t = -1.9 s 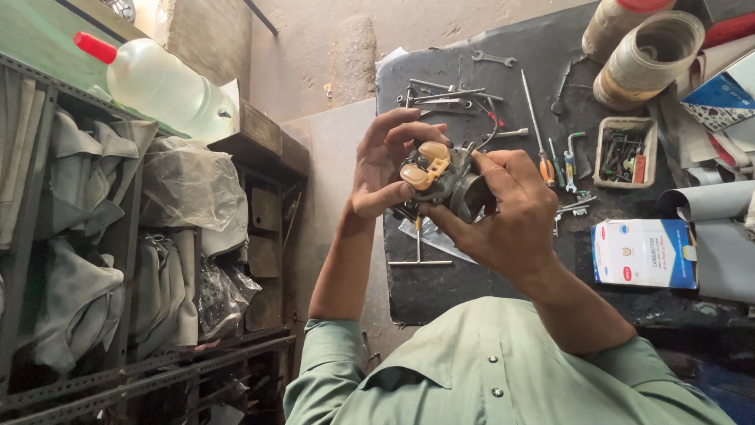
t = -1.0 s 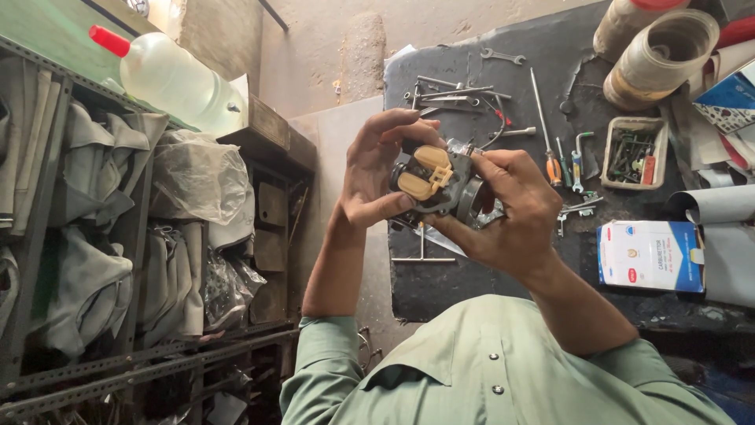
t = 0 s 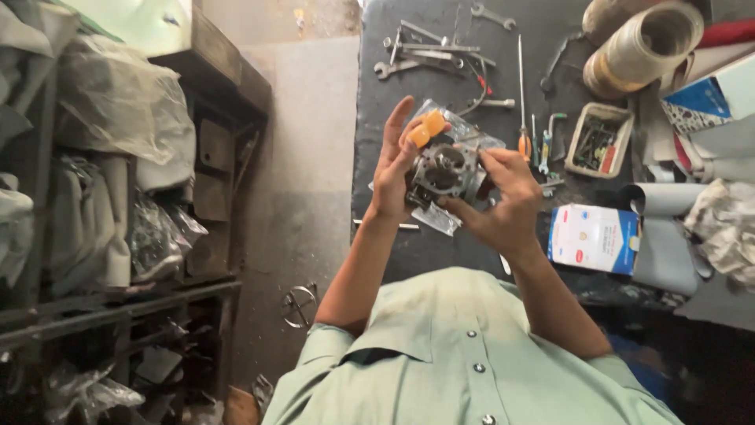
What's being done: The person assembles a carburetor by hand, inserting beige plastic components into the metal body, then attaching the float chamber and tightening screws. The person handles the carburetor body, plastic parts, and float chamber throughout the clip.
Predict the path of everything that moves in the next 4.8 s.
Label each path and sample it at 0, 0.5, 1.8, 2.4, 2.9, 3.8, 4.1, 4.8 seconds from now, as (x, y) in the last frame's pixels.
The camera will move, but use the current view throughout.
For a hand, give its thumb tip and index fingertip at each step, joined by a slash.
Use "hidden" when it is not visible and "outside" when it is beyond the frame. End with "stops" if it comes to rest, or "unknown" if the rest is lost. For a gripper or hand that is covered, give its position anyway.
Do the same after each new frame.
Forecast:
metal carburetor body: (446, 174) (436, 190) (443, 200) (460, 223) (466, 224) (467, 225) (466, 223) (462, 219)
beige plastic float: (426, 129) (418, 138) (415, 143) (448, 152) (451, 153) (456, 156) (459, 151) (456, 145)
tiny metal float needle valve: hidden hidden (475, 157) (467, 147) (461, 149) (463, 145) hidden hidden
left hand: (409, 140)/(410, 98) (407, 143)/(406, 124) (404, 153)/(405, 133) (425, 163)/(438, 138) (433, 164)/(440, 136) (443, 168)/(441, 136) (451, 166)/(440, 126) (452, 167)/(431, 121)
right hand: (437, 200)/(475, 150) (437, 220)/(452, 170) (493, 155)/(487, 150) (468, 148)/(476, 143) (465, 149)/(479, 151) (470, 145)/(490, 150) (475, 148)/(500, 157) (557, 155)/(554, 145)

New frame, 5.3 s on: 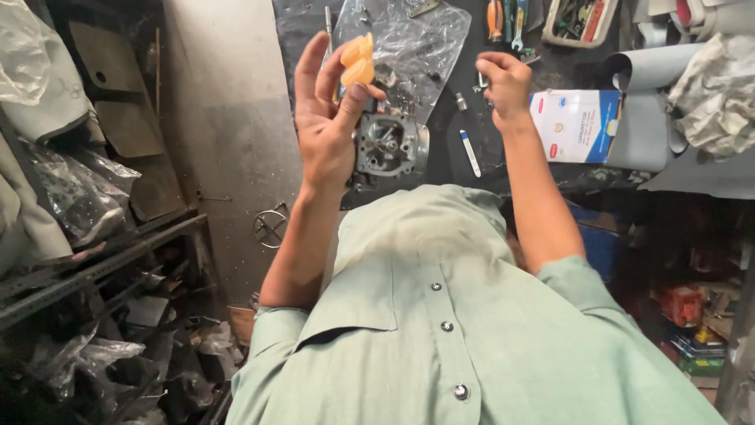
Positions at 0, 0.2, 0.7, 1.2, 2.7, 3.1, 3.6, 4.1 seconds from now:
metal carburetor body: (388, 146) (393, 143) (385, 134) (393, 136) (413, 179) (413, 177) (410, 175) (407, 165)
beige plastic float: (357, 61) (365, 62) (369, 59) (385, 50) (404, 110) (404, 111) (400, 112) (389, 99)
tiny metal float needle valve: hidden hidden (438, 6) hidden (413, 96) (412, 96) (413, 102) hidden
left hand: (359, 86)/(323, 35) (366, 84)/(337, 42) (356, 72)/(351, 44) (362, 59)/(373, 37) (393, 113)/(402, 115) (395, 110)/(402, 116) (393, 110)/(397, 116) (384, 104)/(386, 105)
right hand: (480, 63)/(480, 59) (452, 32)/(455, 30) (440, 7)/(447, 8) (433, 13)/(441, 13) (414, 97)/(421, 91) (411, 100)/(421, 95) (411, 110)/(423, 97) (433, 199)/(417, 121)

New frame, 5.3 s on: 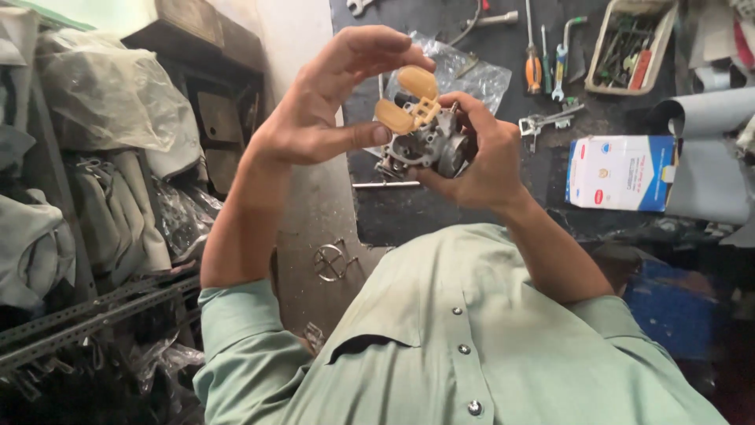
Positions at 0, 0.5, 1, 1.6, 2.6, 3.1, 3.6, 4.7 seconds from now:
metal carburetor body: (427, 142) (416, 86) (409, 47) (410, 30) (415, 32) (414, 35) (415, 38) (421, 172)
beige plastic float: (408, 102) (383, 34) outside outside outside outside outside (385, 129)
left hand: (389, 141)/(396, 48) (336, 83)/outside (331, 34)/outside (344, 28)/outside (348, 30)/outside (341, 26)/outside outside (362, 140)/(373, 101)
right hand: (411, 170)/(441, 98) (376, 110)/(452, 25) (359, 66)/outside (360, 42)/outside (363, 40)/outside (359, 48)/outside (376, 82)/outside (435, 165)/(433, 153)

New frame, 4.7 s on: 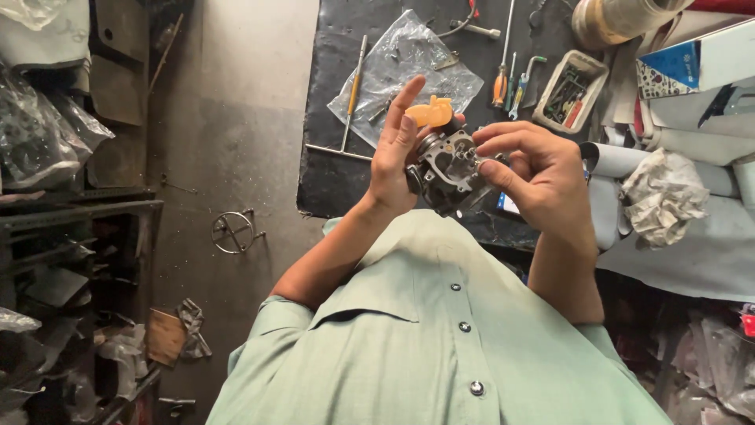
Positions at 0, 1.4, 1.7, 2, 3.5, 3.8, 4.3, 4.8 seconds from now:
metal carburetor body: (452, 169) (463, 219) (465, 220) (466, 222) (456, 226) (457, 225) (459, 215) (464, 223)
beige plastic float: (429, 113) (463, 162) (464, 164) (466, 166) (459, 176) (460, 176) (455, 165) (480, 159)
tiny metal float needle valve: hidden (472, 149) (474, 153) (475, 154) (470, 169) hidden hidden hidden
left hand: (406, 116)/(421, 79) (443, 154)/(457, 163) (447, 159)/(456, 166) (450, 163)/(458, 170) (454, 166)/(466, 165) (455, 165)/(466, 163) (452, 163)/(457, 152) (482, 179)/(463, 110)
right hand: (485, 167)/(484, 154) (475, 152)/(478, 143) (477, 154)/(485, 140) (478, 157)/(486, 140) (468, 176)/(478, 172) (488, 176)/(488, 170) (460, 235)/(470, 191) (468, 245)/(475, 197)

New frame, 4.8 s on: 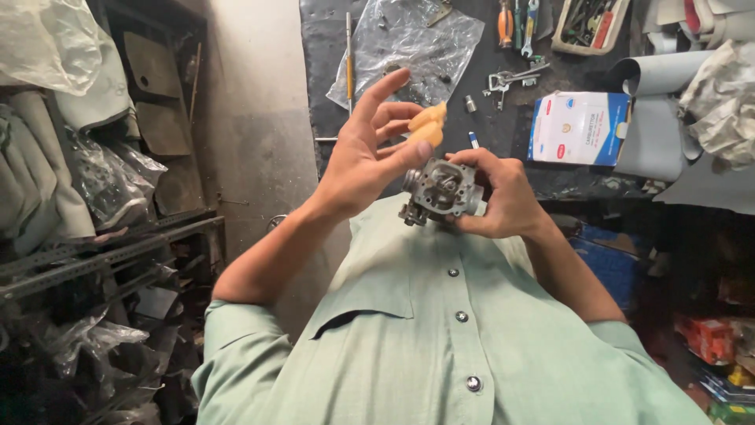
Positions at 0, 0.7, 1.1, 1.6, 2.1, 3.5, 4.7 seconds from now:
metal carburetor body: (444, 191) (449, 204) stops
beige plastic float: (428, 125) (453, 196) (452, 195) (448, 198) stops
left hand: (427, 150)/(404, 73) (443, 221)/(458, 140) (442, 221)/(457, 141) (437, 223)/(454, 148) stops
right hand: (452, 215)/(451, 161) (457, 216)/(443, 174) (458, 216)/(441, 180) (457, 217)/(440, 178) (461, 217)/(434, 166) (464, 216)/(440, 168) (460, 215)/(432, 165)

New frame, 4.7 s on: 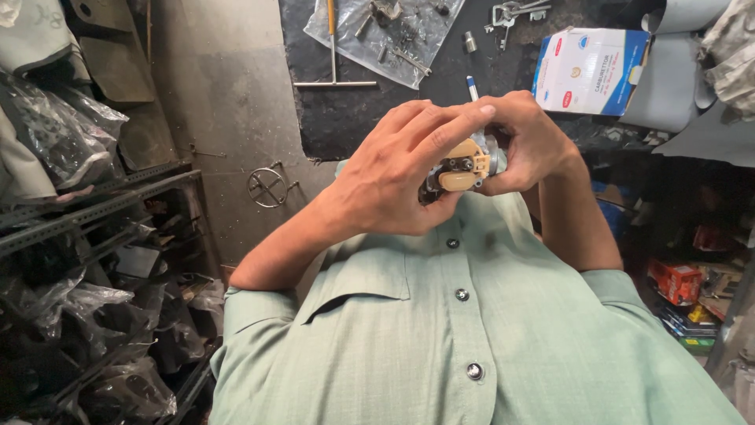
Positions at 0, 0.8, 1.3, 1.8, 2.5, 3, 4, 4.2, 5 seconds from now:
metal carburetor body: (461, 169) (460, 169) (462, 168) (465, 172) (532, 184) (569, 211) (592, 241) (585, 234) (593, 235)
beige plastic float: (462, 165) (463, 164) (469, 167) (477, 180) (587, 233) (653, 277) (646, 295) (642, 291) (603, 233)
left hand: (450, 187)/(484, 104) (446, 189)/(479, 106) (448, 193)/(494, 96) (456, 201)/(501, 115) (517, 239)/(704, 149) (569, 272)/outside (553, 284)/outside (554, 279)/outside (575, 311)/outside
right hand: (471, 177)/(443, 119) (472, 179)/(449, 122) (475, 181)/(459, 128) (477, 185)/(467, 136) (536, 224)/(552, 139) (575, 245)/(595, 162) (606, 268)/(614, 181) (604, 262)/(604, 175) (626, 271)/(605, 162)

